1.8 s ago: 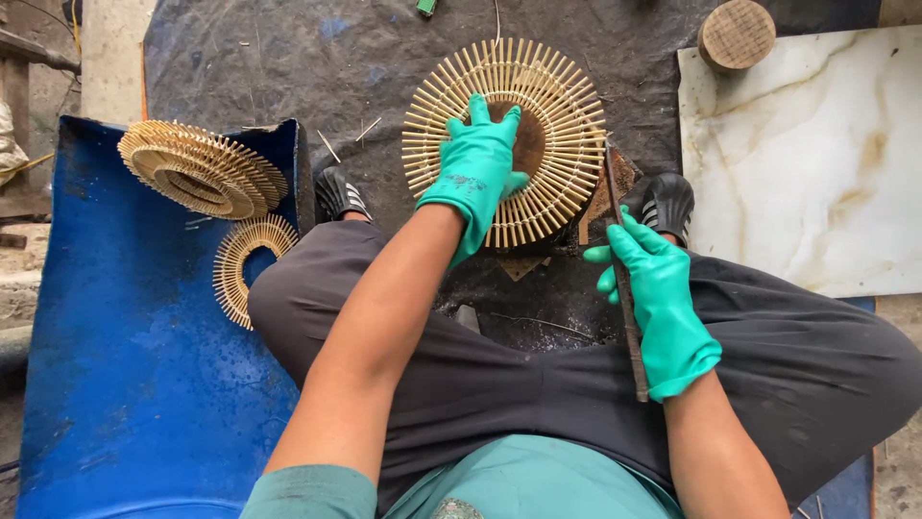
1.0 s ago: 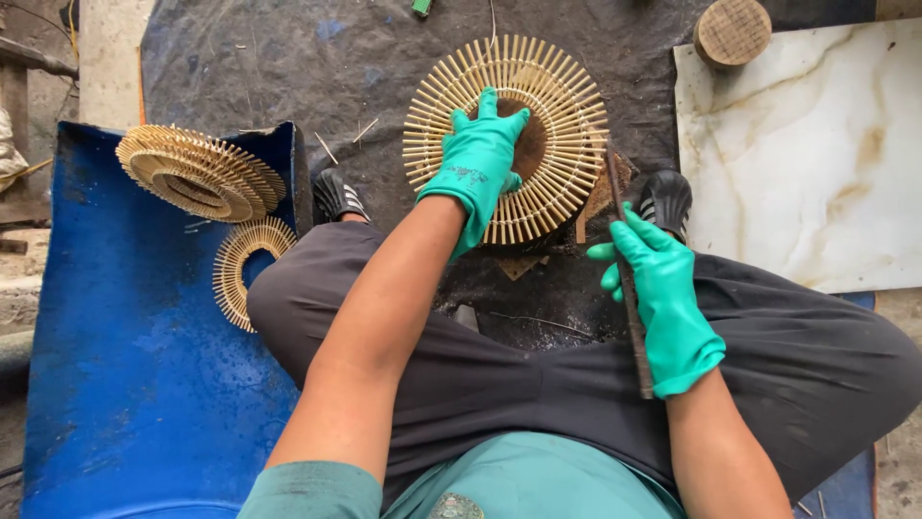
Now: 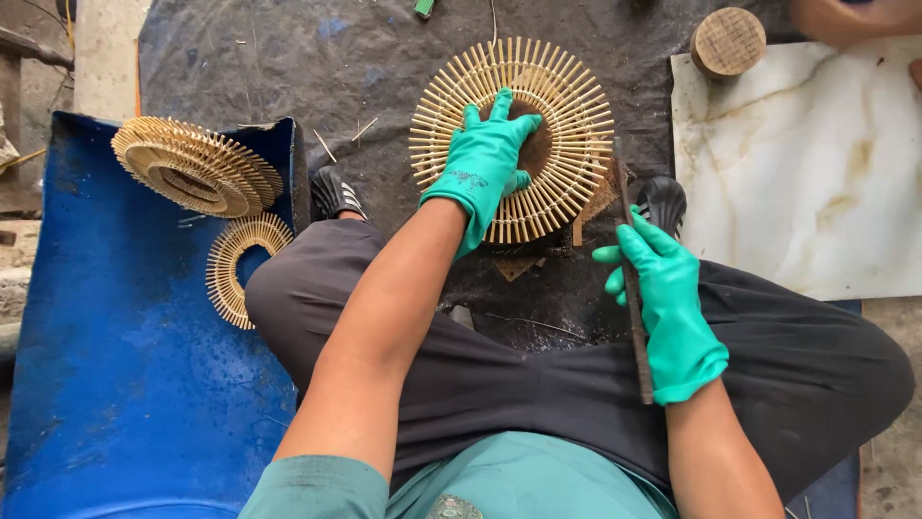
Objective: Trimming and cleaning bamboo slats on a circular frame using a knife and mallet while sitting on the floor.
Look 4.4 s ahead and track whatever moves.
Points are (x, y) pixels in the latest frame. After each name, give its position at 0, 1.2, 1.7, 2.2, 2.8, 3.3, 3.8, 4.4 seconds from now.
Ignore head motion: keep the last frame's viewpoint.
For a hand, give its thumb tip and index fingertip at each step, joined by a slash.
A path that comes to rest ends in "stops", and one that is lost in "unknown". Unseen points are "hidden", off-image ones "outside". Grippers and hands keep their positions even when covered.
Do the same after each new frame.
long dark metal knife: (632, 271) (622, 280) (622, 273) (612, 296) (616, 287) (628, 279) (632, 297) (626, 287)
left hand: (521, 187)/(535, 118) (531, 180)/(520, 101) (527, 188)/(533, 105) (524, 189)/(532, 108) (525, 192)/(540, 114) (534, 186)/(546, 124) (533, 187)/(547, 124) (543, 194)/(538, 125)
right hand: (620, 231)/(620, 215) (609, 236)/(606, 224) (624, 234)/(625, 217) (608, 260)/(605, 242) (611, 244)/(610, 229) (619, 238)/(618, 227) (624, 260)/(625, 241) (625, 247)/(629, 230)

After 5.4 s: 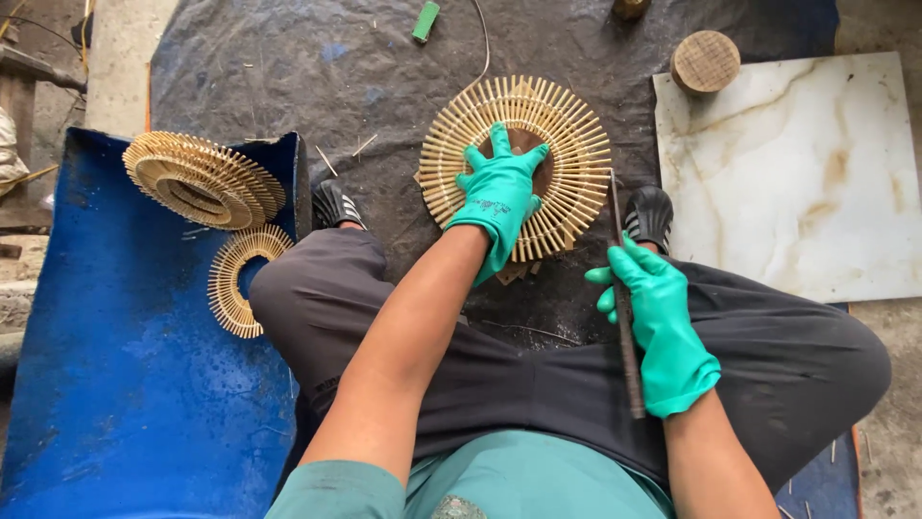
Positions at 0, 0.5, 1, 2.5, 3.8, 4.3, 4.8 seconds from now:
left hand: (533, 209)/(543, 150) (534, 208)/(530, 136) (526, 209)/(502, 136) (524, 212)/(488, 138) (508, 218)/(497, 138) (500, 221)/(502, 139) (497, 221)/(503, 140)

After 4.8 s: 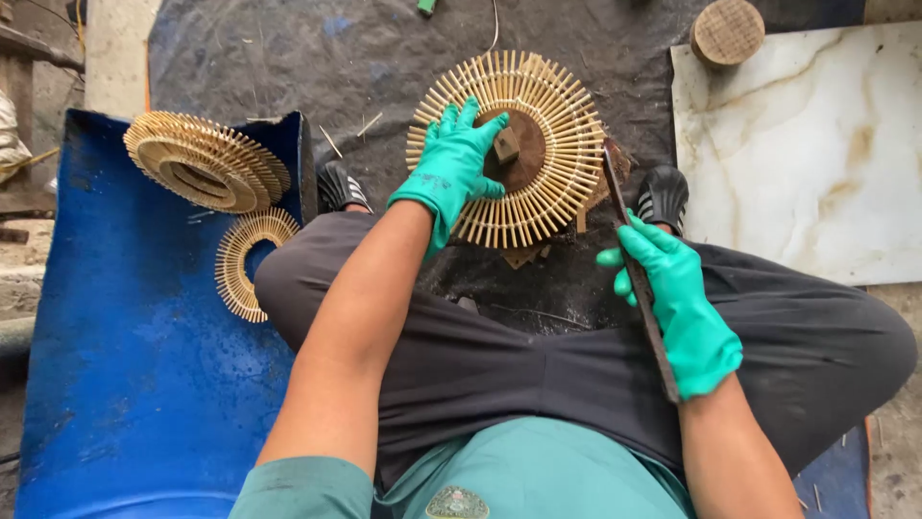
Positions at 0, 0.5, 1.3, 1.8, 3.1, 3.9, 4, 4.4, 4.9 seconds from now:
long dark metal knife: (638, 274) (636, 286) (622, 286) (618, 279) (624, 271) (614, 270) (606, 269) (594, 267) (614, 269)
left hand: (498, 204)/(503, 119) (506, 197)/(494, 115) (518, 192)/(492, 118) (508, 198)/(503, 116) (511, 192)/(511, 113) (518, 186)/(484, 118) (518, 178)/(474, 122) (520, 166)/(475, 152) (512, 176)/(484, 136)
right hand: (625, 235)/(617, 223) (629, 244)/(619, 235) (614, 242)/(609, 228) (621, 239)/(620, 223) (616, 233)/(611, 217) (606, 230)/(602, 217) (606, 229)/(602, 217) (600, 231)/(602, 215) (609, 227)/(601, 224)

